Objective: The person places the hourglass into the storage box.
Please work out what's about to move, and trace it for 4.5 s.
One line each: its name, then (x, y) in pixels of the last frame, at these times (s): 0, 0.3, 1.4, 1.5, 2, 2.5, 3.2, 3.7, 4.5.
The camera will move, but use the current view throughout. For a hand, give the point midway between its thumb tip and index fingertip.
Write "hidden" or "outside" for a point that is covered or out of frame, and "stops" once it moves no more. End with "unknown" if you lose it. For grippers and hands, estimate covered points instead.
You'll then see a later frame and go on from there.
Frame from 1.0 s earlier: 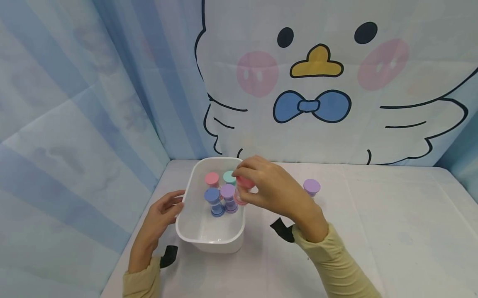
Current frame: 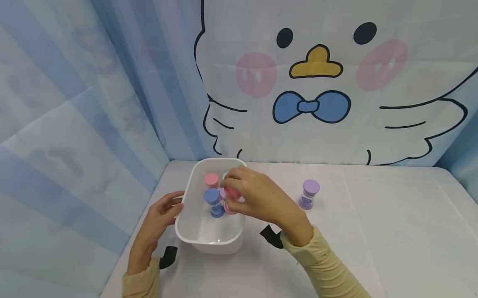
pink hourglass: (232, 199) (231, 204) (228, 217) stops
right hand: (226, 194) (226, 198) (225, 212) (224, 212) (225, 215) (224, 218) (221, 211) (233, 204) (261, 190)

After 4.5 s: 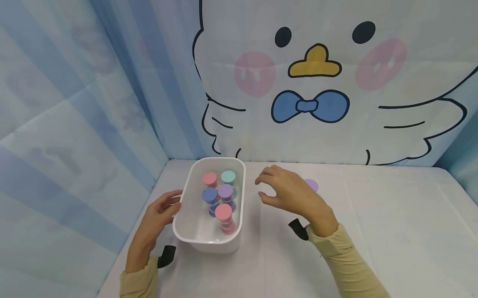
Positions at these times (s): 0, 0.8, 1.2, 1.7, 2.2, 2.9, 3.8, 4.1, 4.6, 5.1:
purple hourglass: (308, 193) (308, 193) (308, 193) (308, 193) (307, 195) (297, 190) (271, 176) (265, 174) (253, 171) (236, 172)
right hand: (259, 190) (285, 186) (292, 186) (298, 188) (302, 189) (295, 182) (268, 170) (260, 168) (248, 164) (232, 165)

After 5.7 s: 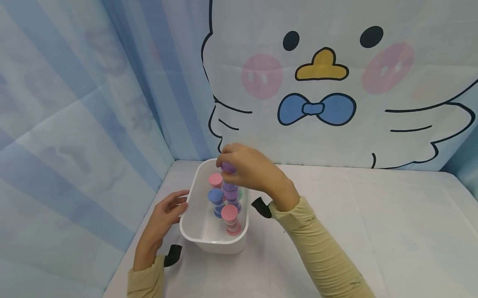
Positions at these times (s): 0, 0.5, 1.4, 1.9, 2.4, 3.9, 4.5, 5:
purple hourglass: (229, 177) (218, 187) (209, 202) (207, 210) (208, 216) (210, 219) stops
right hand: (223, 172) (211, 181) (202, 195) (201, 204) (202, 212) (205, 217) (207, 213) (214, 205)

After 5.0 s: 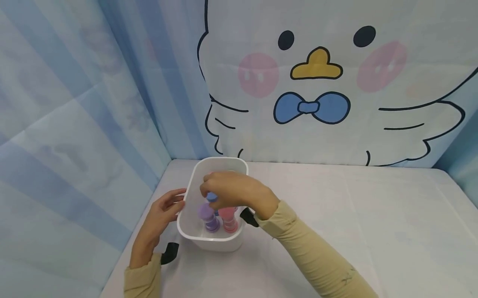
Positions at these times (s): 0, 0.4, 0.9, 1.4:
left hand: (189, 195) (187, 193) (185, 185) (201, 181)
right hand: (211, 203) (220, 196) (243, 188) (267, 182)

